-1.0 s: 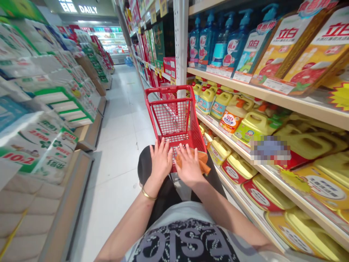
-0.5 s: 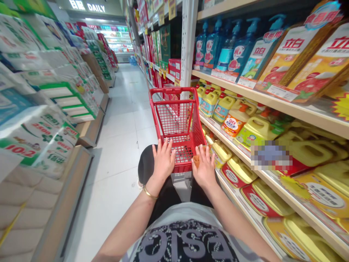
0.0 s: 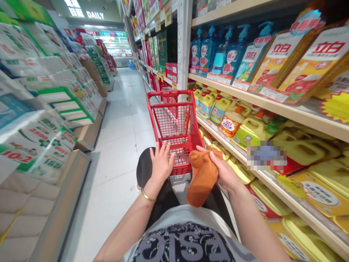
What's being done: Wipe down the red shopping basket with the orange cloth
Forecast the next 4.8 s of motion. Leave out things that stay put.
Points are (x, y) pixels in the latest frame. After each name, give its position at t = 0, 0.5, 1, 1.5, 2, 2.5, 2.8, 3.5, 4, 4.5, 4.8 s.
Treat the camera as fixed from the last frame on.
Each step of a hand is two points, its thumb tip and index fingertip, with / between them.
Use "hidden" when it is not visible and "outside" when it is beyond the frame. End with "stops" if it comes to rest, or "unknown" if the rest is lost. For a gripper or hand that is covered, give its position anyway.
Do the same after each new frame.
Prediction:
orange cloth: (202, 175) (190, 168) (188, 167) (191, 163) (187, 165) (195, 159) (200, 156) (186, 161) (189, 164) (182, 166) (180, 167)
right hand: (209, 151)/(196, 146) (198, 149)/(202, 139) (194, 164)/(189, 153) (192, 171)/(186, 159) (180, 162)/(179, 155) (176, 164)/(173, 154) (200, 155)/(198, 144) (173, 166)/(170, 155) (190, 157)/(188, 160) (175, 160)/(179, 163) (176, 161)/(180, 164)

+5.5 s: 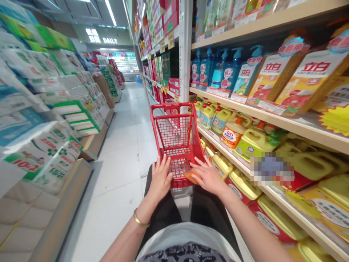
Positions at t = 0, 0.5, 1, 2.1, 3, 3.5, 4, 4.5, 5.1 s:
orange cloth: (193, 175) (198, 173) (187, 175) (177, 178) (211, 170) (201, 169) (195, 174) (186, 175) (174, 177)
right hand: (191, 174)/(188, 170) (196, 169)/(192, 162) (185, 172)/(183, 165) (175, 174)/(173, 167) (215, 160)/(209, 159) (206, 160)/(203, 152) (196, 172)/(189, 163) (170, 175)/(169, 170) (171, 175)/(172, 166)

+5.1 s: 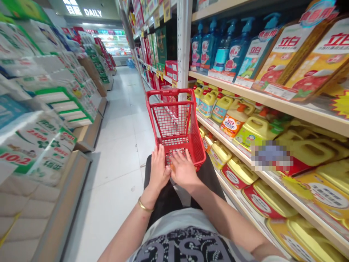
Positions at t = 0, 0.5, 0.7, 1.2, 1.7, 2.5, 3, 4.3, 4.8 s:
orange cloth: (174, 167) (194, 165) (195, 164) (196, 162) (198, 159) (173, 168) (183, 170) (186, 165) (176, 164)
right hand: (171, 165)/(171, 156) (183, 160)/(183, 152) (171, 164)/(169, 156) (178, 161)/(176, 152) (207, 148)/(198, 140) (168, 167)/(169, 155) (179, 167)/(178, 154) (182, 165)/(180, 153) (174, 168)/(172, 157)

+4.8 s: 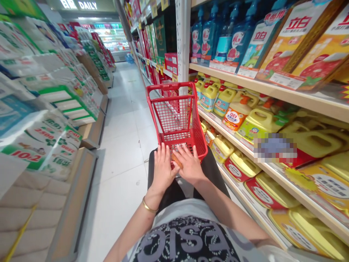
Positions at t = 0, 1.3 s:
orange cloth: (178, 159) (197, 150)
right hand: (176, 162)/(173, 151) (195, 152)/(193, 144)

